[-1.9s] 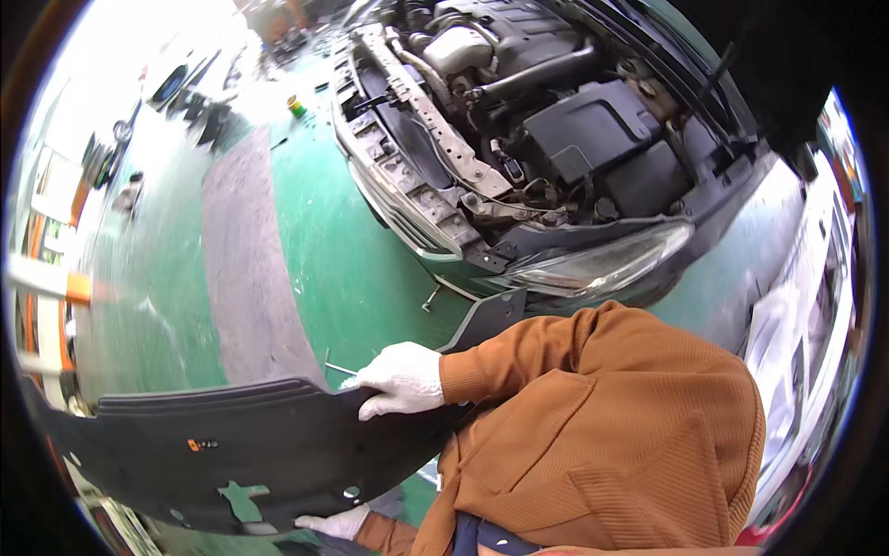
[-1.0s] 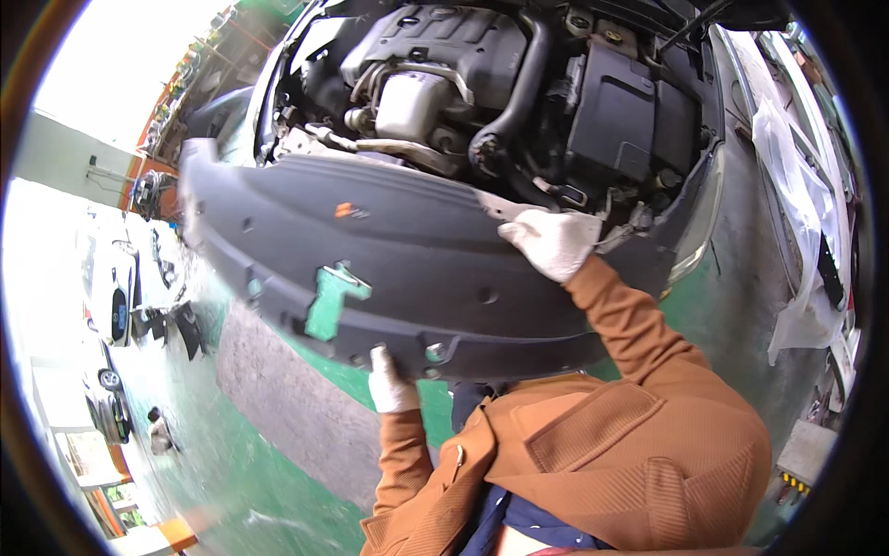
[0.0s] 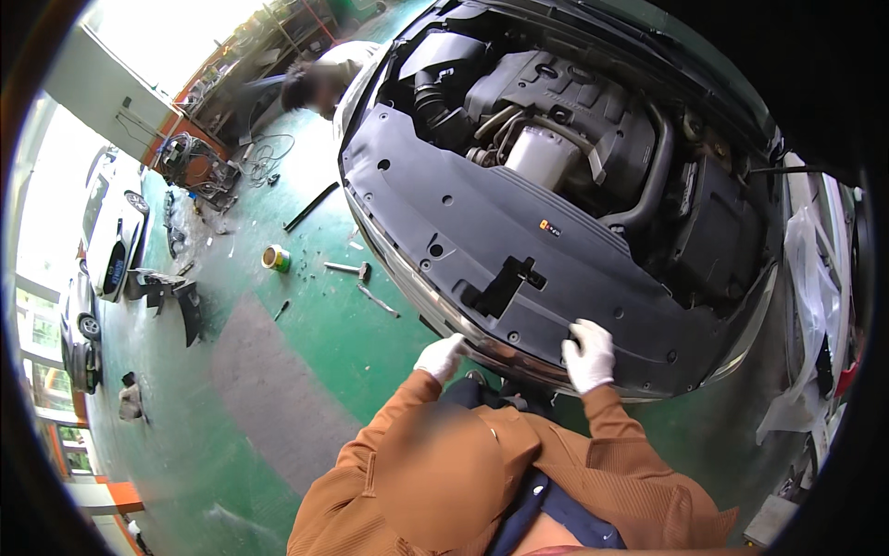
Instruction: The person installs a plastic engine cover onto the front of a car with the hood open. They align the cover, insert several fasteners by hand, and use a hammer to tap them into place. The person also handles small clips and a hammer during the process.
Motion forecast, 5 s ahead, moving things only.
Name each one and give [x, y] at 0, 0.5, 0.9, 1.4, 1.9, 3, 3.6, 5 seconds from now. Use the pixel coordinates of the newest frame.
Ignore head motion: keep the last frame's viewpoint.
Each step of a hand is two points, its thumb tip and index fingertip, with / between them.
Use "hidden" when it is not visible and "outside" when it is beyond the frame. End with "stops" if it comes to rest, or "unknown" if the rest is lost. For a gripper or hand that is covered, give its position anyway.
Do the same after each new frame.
black plastic engine cover panel: [525, 253] [531, 250] [534, 247] [518, 241] [528, 248] [522, 249] [453, 187] [523, 202]
left hand: [459, 333]/[466, 353] [409, 286]/[418, 302] [424, 232]/[423, 220] [397, 199]/[378, 183] [377, 194]/[363, 201] [345, 170]/[329, 169] [363, 141]/[365, 128] [377, 134]/[378, 121]
right hand: [570, 344]/[575, 331] [493, 333]/[500, 322] [510, 321]/[517, 307] [538, 279]/[544, 268] [571, 222]/[598, 215] [567, 207]/[582, 217] [468, 203]/[485, 192] [602, 261]/[622, 250]

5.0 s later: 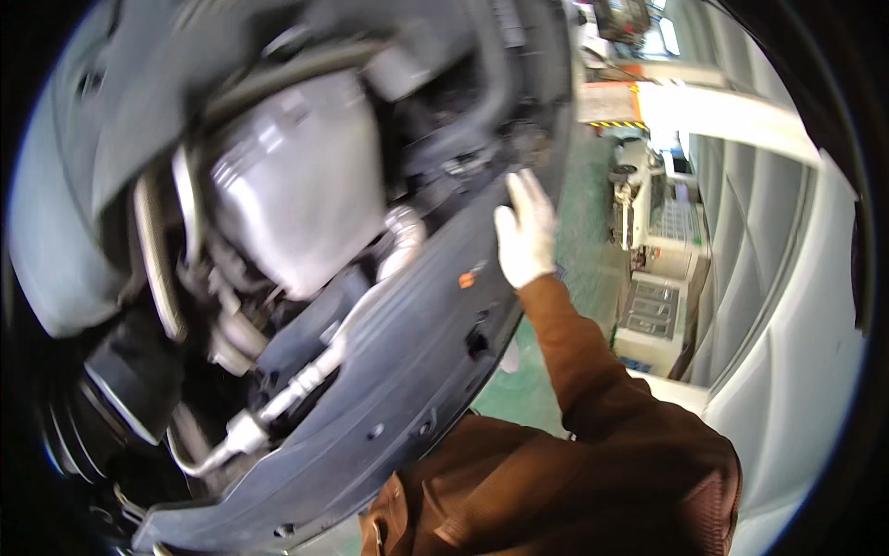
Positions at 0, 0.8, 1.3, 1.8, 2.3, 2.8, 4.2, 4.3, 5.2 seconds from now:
black plastic engine cover panel: [451, 320] [479, 271] [494, 238] [498, 250] [465, 285] [428, 296] [429, 303] stops
small black plastic clips: hidden hidden hidden hidden hidden hidden [409, 507] [412, 508] [342, 532]
left hand: [139, 508]/[113, 507] [406, 291]/[394, 264] [450, 273]/[445, 217] [462, 275]/[458, 227] [442, 355]/[412, 357] [373, 448]/[330, 474] [402, 518]/[385, 510] [404, 521]/[388, 513] [336, 535]/[331, 525]
right hand: [500, 211]/[512, 179] [527, 180]/[538, 160] [541, 146]/[544, 129] [536, 169]/[542, 147] [525, 192]/[532, 168] [499, 228]/[507, 196] [433, 497]/[414, 500] [440, 500]/[422, 505] [358, 535]/[341, 531]

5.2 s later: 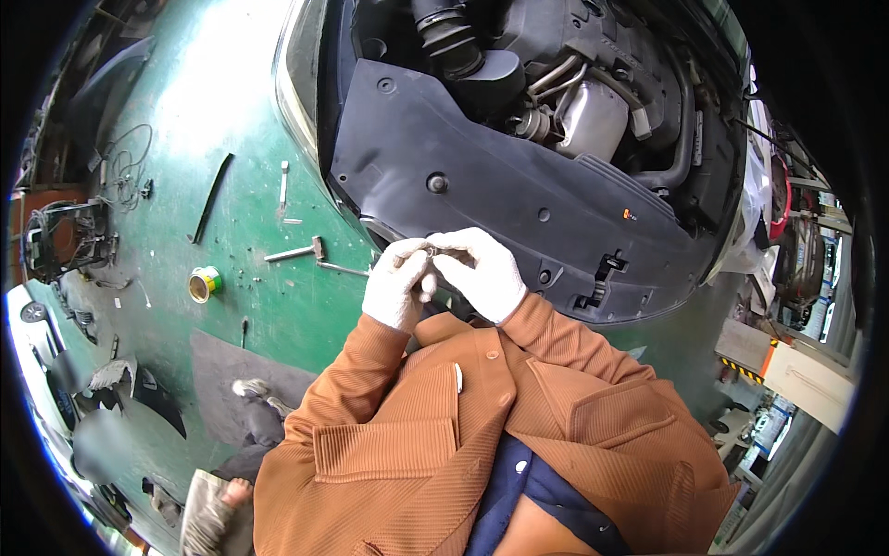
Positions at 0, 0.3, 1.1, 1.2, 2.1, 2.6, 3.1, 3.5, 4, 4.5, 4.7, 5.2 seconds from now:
flat metal clip pry tool: [283, 185] [283, 185] [283, 185] [283, 185] [283, 185] [281, 181] [227, 245] [164, 350] [164, 444] [293, 472] [341, 488] [382, 493]
small black plastic clips: [431, 252] [410, 246] [382, 384] [376, 389] hidden hidden hidden [176, 347] [164, 428] [245, 452] [275, 456] [301, 455]
left hand: [418, 254]/[426, 247] [406, 243]/[419, 240] [375, 388]/[383, 384] [364, 394]/[368, 387] [269, 385]/[274, 381] [293, 378]/[299, 379] [248, 357]/[251, 354] [167, 360]/[169, 348] [157, 433]/[156, 417] [229, 454]/[235, 440] [256, 456]/[267, 442] [289, 462]/[297, 447]
right hand: [441, 261]/[440, 242] [421, 256]/[417, 237] [391, 389]/[378, 378] [384, 387]/[373, 375] [324, 256]/[332, 251] [282, 197]/[282, 197] [258, 253]/[261, 251] [173, 357]/[179, 350] [174, 451]/[174, 432] [265, 485]/[267, 457] [297, 496]/[281, 465] [332, 491]/[309, 471]

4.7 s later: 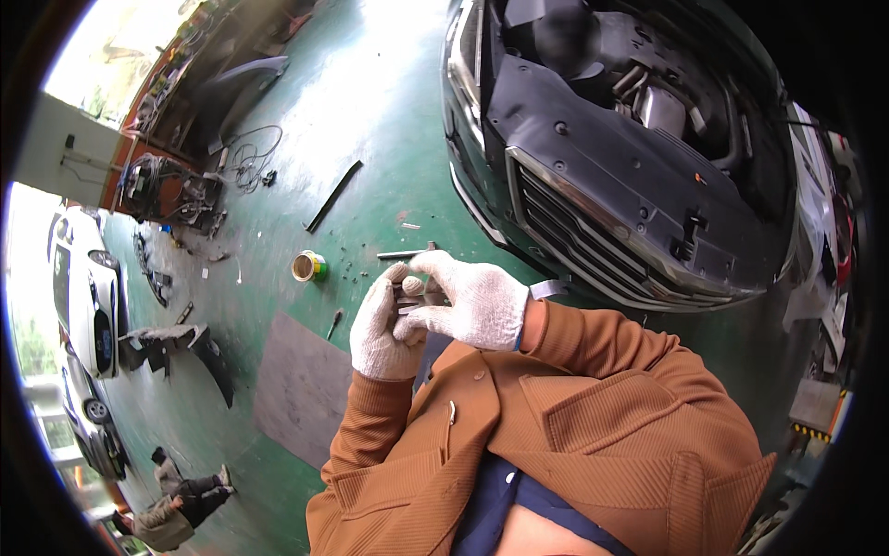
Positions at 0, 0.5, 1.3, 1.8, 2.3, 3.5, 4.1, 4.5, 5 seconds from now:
flat metal clip pry tool: [479, 295] [527, 296] [479, 283] [469, 277] [470, 276] [475, 273] [475, 271] [482, 273] [498, 272]
small black plastic clips: [397, 289] [441, 266] [408, 262] [401, 256] [406, 255] [407, 257] [404, 263] [408, 267] [415, 271]
left hand: [375, 283]/[398, 267] [425, 268]/[438, 258] [394, 269]/[399, 255] [391, 260]/[400, 248] [389, 256]/[399, 248] [390, 262]/[399, 250] [385, 264]/[397, 253] [393, 269]/[400, 255] [404, 267]/[415, 255]
right hand: [412, 316]/[410, 277] [464, 307]/[455, 255] [427, 297]/[418, 258] [421, 287]/[410, 253] [422, 281]/[412, 254] [425, 278]/[415, 253] [422, 283]/[412, 253] [427, 287]/[420, 257] [438, 289]/[428, 259]

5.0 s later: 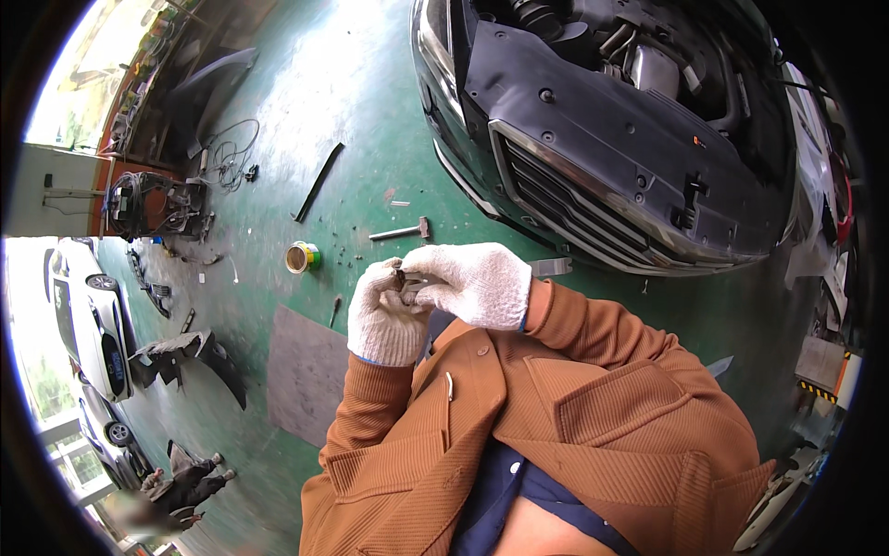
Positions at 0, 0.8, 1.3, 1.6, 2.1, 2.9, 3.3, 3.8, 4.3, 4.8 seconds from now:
flat metal clip pry tool: [486, 272] [493, 280] [489, 289] [490, 287] [491, 288] [496, 293] [471, 281] [489, 272] [498, 273] [513, 268]
small black plastic clips: [399, 275] [405, 276] [403, 285] [403, 285] [404, 284] [414, 279] [423, 269] [427, 265] [426, 264] [447, 244]
left hand: [386, 273]/[397, 258] [389, 274]/[396, 263] [391, 277]/[403, 266] [393, 274]/[401, 267] [388, 275]/[394, 273] [400, 272]/[404, 270] [407, 263]/[414, 255] [413, 278]/[411, 257] [408, 278]/[411, 256] [427, 248]/[433, 233]
right hand: [424, 296]/[410, 265] [427, 298]/[417, 264] [427, 309]/[412, 279] [425, 305]/[409, 274] [428, 303]/[411, 272] [435, 303]/[422, 272] [447, 290]/[435, 256] [447, 284]/[447, 239] [450, 282]/[455, 242] [458, 260]/[465, 227]

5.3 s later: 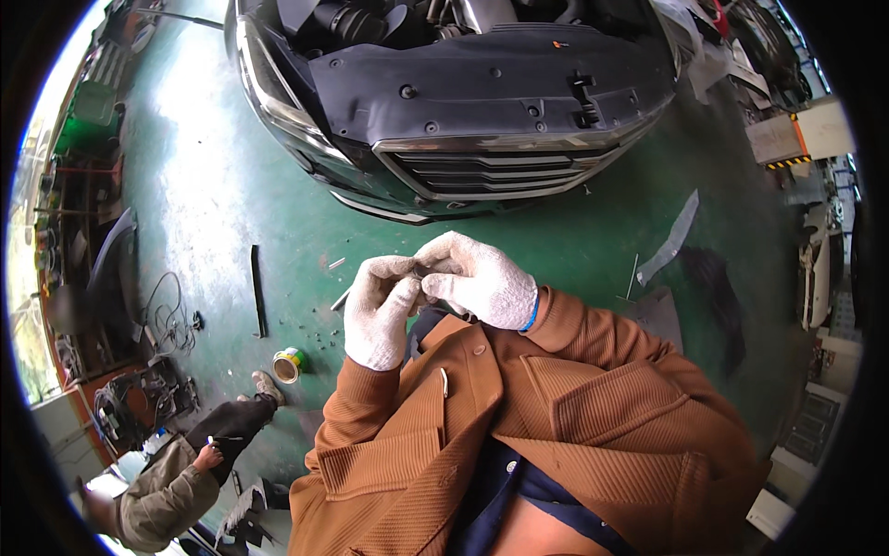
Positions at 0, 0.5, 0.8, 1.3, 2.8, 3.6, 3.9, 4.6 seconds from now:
flat metal clip pry tool: [456, 303] [490, 337] [531, 336] [586, 323] hidden hidden hidden hidden
small black plastic clips: [420, 271] [443, 294] [483, 287] [557, 291] [564, 187] hidden hidden [535, 136]
left hand: [410, 283]/[408, 268] [436, 303]/[432, 293] [476, 300]/[471, 283] [550, 299]/[546, 312] [555, 201]/[556, 198] [551, 161]/[552, 164] [565, 167]/[566, 167] [496, 124]/[487, 114]
right hand: [429, 282]/[420, 266] [460, 290]/[450, 291] [501, 295]/[493, 292] [569, 299]/[558, 291] [576, 186]/[570, 180] [563, 150]/[557, 149] [571, 167]/[565, 164] [543, 136]/[542, 134]

